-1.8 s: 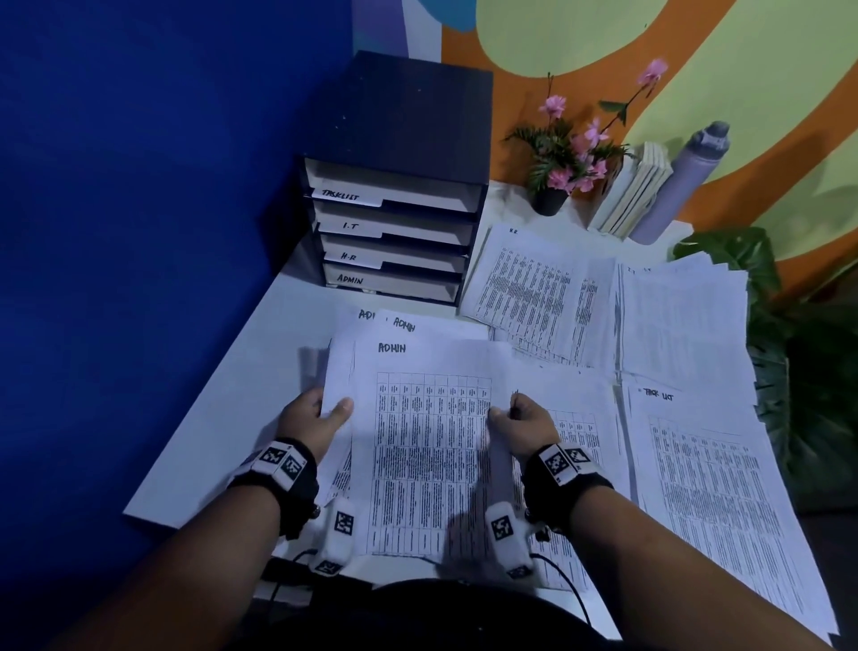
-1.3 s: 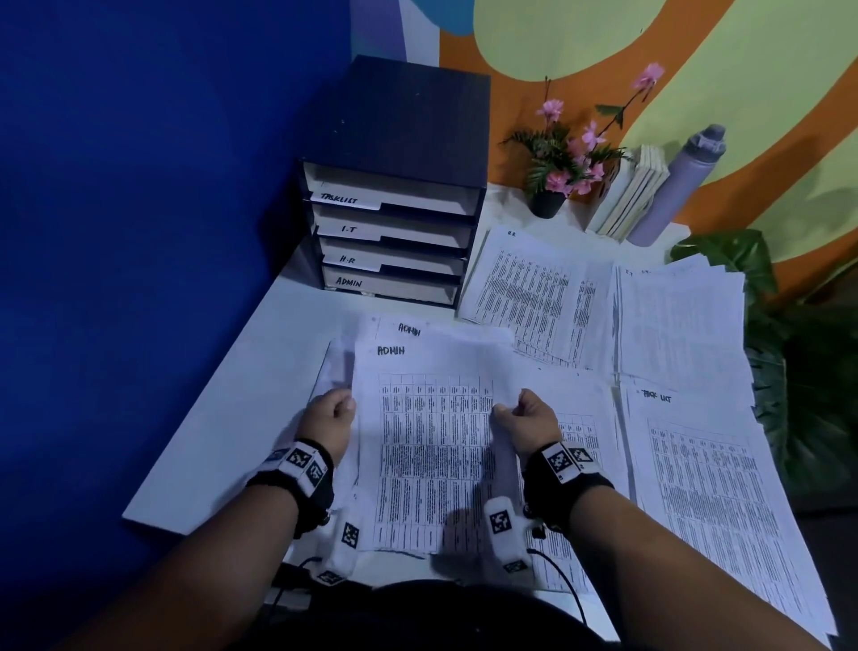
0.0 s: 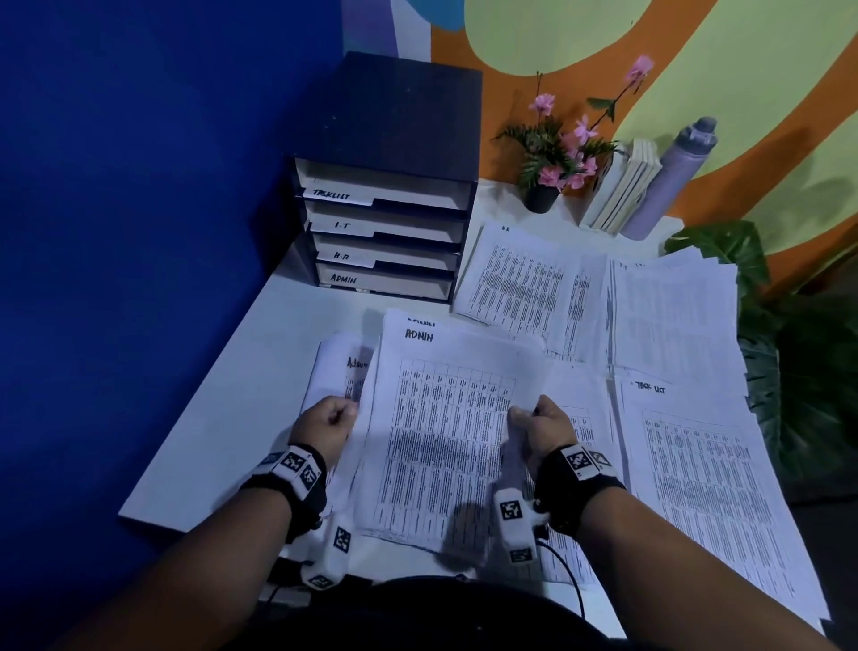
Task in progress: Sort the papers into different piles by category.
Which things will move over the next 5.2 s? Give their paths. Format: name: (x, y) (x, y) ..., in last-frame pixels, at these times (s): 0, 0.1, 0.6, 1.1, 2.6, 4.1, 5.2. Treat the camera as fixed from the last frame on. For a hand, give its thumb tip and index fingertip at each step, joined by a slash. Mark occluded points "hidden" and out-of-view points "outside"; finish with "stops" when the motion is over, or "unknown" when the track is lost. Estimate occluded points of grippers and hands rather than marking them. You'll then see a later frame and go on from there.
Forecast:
stack of ADMIN papers: (442, 440) (446, 446) (446, 455) (438, 453) (430, 301) (558, 520) (558, 520)
H.R. printed sheets: hidden hidden hidden hidden hidden (389, 439) (437, 404)
left hand: (352, 408)/(353, 409) (341, 425)/(325, 401) (317, 402)/(309, 401) (333, 385)/(327, 404) (369, 289)/(347, 269) (366, 450)/(316, 390) (329, 379)/(330, 381)
right hand: (508, 418)/(513, 409) (509, 418)/(517, 396) (513, 425)/(501, 412) (498, 412)/(492, 393) (491, 321)/(509, 289) (452, 445)/(447, 441) (508, 393)/(516, 397)

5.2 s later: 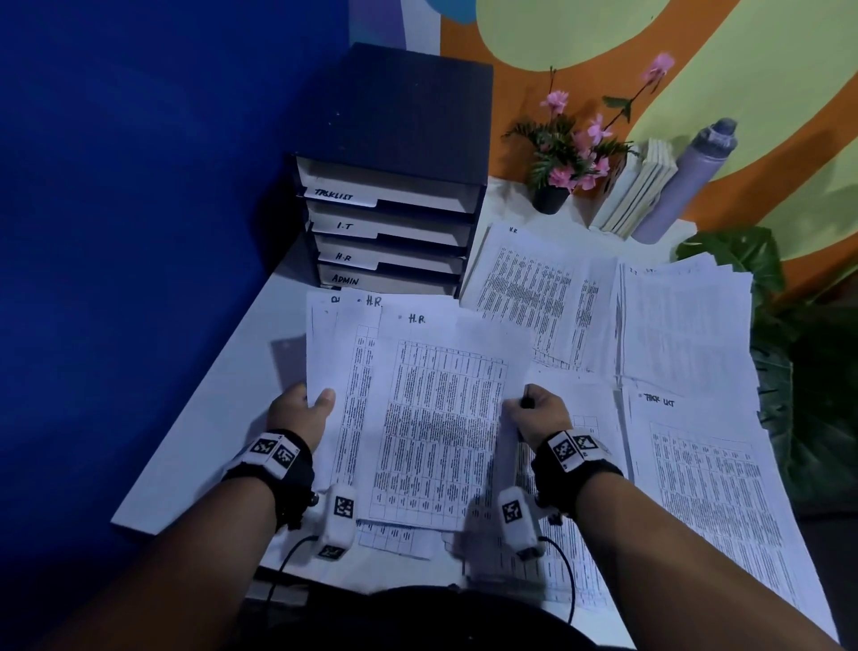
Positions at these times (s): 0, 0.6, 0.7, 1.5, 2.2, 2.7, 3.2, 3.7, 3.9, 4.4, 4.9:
H.R. printed sheets: (440, 419) (456, 416) (450, 424) (444, 396) (542, 329) (550, 291) stops
ADMIN printed sheets: (326, 362) (352, 393) (350, 393) (378, 387) (399, 383) (396, 360) (493, 382) (552, 483) (594, 414) stops
H.R. printed sheets: hidden hidden hidden hidden (447, 505) (447, 505) (447, 505) (447, 505) (407, 502) (410, 465) (461, 436)
left hand: (329, 387)/(329, 389) (334, 371)/(339, 388) (337, 371)/(342, 383) (381, 361)/(385, 362) (328, 375)/(331, 340) (310, 367)/(332, 340) (392, 367)/(389, 324) (361, 445)/(326, 390) (345, 446)/(318, 398) (335, 404)/(331, 392) (343, 395)/(342, 391)
right hand: (512, 405)/(521, 410) (521, 398)/(528, 403) (518, 398)/(512, 395) (508, 372)/(507, 378) (605, 379)/(591, 359) (598, 330)/(599, 309) (517, 378)/(530, 343) (594, 459)/(620, 399) (532, 431)/(529, 402) (477, 416)/(491, 401) (518, 407)/(518, 414)

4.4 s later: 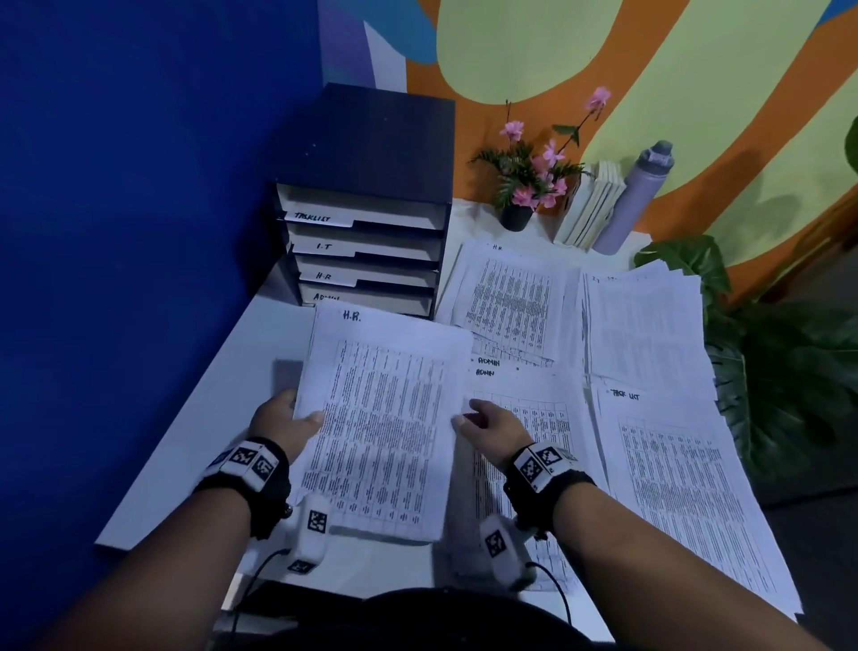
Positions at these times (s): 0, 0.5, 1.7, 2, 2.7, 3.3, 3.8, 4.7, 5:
H.R. printed sheets: (382, 423) (430, 410) (429, 424) (435, 413) (477, 356) (518, 299) (527, 300) stops
ADMIN printed sheets: hidden hidden (338, 384) (334, 389) (372, 428) (372, 440) (374, 436) (411, 428) (424, 430)
left hand: (320, 412)/(315, 401) (327, 403)/(326, 400) (342, 408)/(326, 347) (337, 403)/(349, 397) (334, 413)/(323, 398) (328, 433)/(292, 407) (322, 416)/(306, 418) (325, 391)/(320, 396) (322, 388)/(319, 396)
right hand: (455, 415)/(469, 403) (493, 406)/(494, 412) (491, 407)/(492, 403) (490, 401)/(488, 392) (545, 389)/(536, 379) (571, 328)/(559, 317) (487, 356)/(489, 346) (481, 404)/(481, 406) (493, 410)/(493, 404)

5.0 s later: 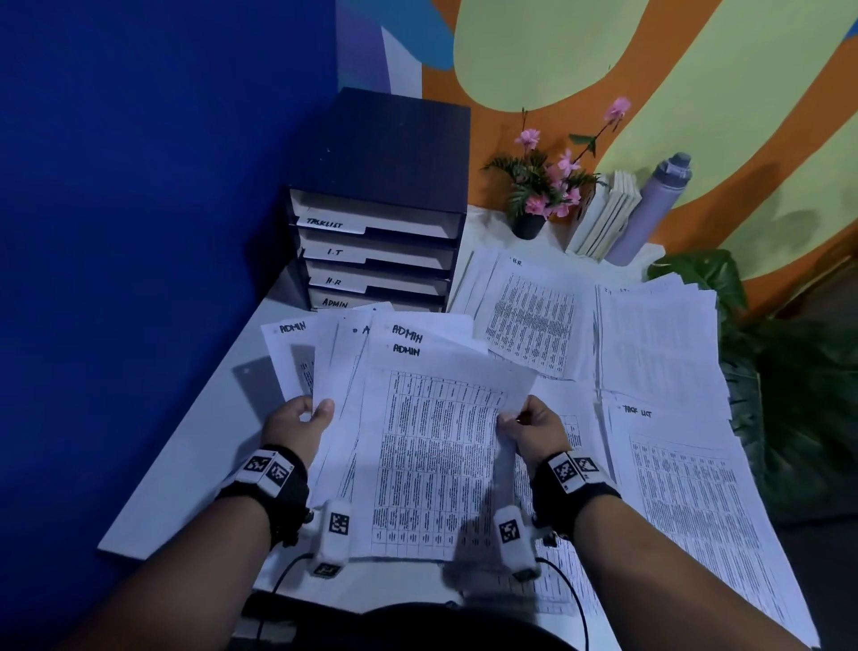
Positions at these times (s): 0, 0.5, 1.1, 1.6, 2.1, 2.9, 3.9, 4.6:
stack of ADMIN papers: hidden hidden hidden (513, 469) (508, 486) (486, 343) (469, 358) (476, 354)
ADMIN printed sheets: (432, 443) (426, 447) (431, 432) (513, 462) hidden hidden hidden hidden
left hand: (330, 397)/(326, 405) (339, 392)/(334, 398) (380, 378)/(380, 382) (437, 415)/(427, 397) (458, 433)/(446, 439) (431, 321)/(407, 294) (412, 339)/(380, 304) (406, 280)/(406, 296)
right hand: (502, 424)/(503, 418) (508, 425)/(508, 416) (487, 408)/(507, 422) (580, 422)/(595, 404) (562, 476)/(573, 470) (545, 350)/(577, 307) (538, 359)/(549, 316) (553, 334)/(540, 289)

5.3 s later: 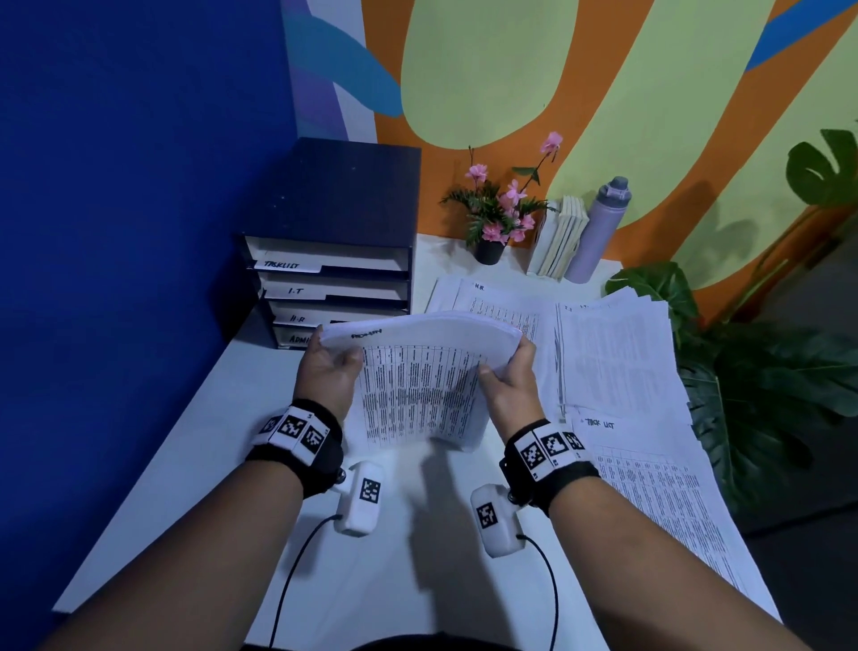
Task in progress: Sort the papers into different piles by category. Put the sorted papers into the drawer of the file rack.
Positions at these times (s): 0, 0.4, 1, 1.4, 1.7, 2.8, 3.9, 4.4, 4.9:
stack of ADMIN papers: (418, 380) (389, 427) (320, 421) (326, 414) (335, 405) (344, 354) hidden hidden hidden
stack of TASK LIST papers: (660, 497) (660, 497) (660, 497) (660, 497) (660, 497) (660, 497) (660, 497) (660, 497) (621, 529)
left hand: (355, 351)/(341, 335) (334, 418)/(326, 408) (265, 454)/(266, 429) (283, 458)/(286, 440) (280, 455)/(290, 439) (293, 363)/(293, 359) (304, 359)/(297, 343) (410, 424)/(408, 411) (537, 482)/(525, 462)
right hand: (482, 364)/(499, 337) (445, 387)/(445, 383) (373, 387)/(373, 393) (383, 388)/(379, 388) (395, 385)/(385, 381) (393, 378)/(381, 369) (383, 367)/(385, 369) (538, 422)/(529, 412) (698, 511)/(709, 492)

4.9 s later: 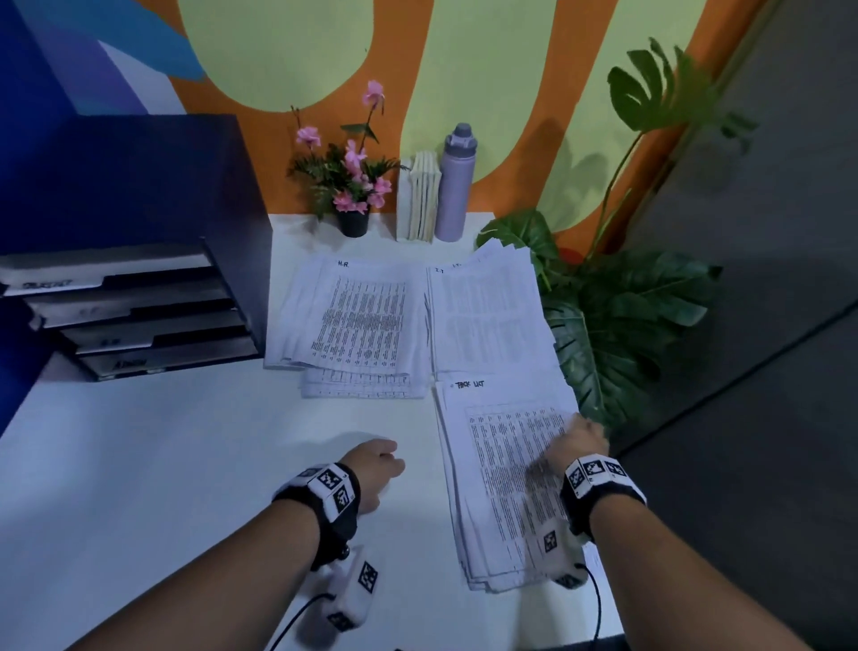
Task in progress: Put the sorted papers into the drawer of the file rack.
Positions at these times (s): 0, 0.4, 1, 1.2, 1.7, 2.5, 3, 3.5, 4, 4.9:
stack of TASK LIST papers: (512, 477) (497, 487) (273, 542) (133, 469) outside (10, 452) outside outside outside outside
left hand: (401, 464)/(394, 443) (424, 484)/(414, 469) (303, 481)/(298, 482) (221, 411)/(214, 392) (65, 350)/(88, 364) (156, 395)/(142, 374) (152, 360)/(143, 351) (150, 391)/(149, 367) (43, 449)/(45, 437) (53, 314)/(51, 312)
right hand: (561, 448)/(573, 427) (541, 465)/(566, 448) (413, 445)/(413, 424) (348, 384)/(338, 350) (277, 343)/(267, 282) (301, 392)/(298, 352) (298, 353)/(279, 302) (284, 377)/(283, 343) (176, 351)/(177, 339) (172, 280)/(160, 283)

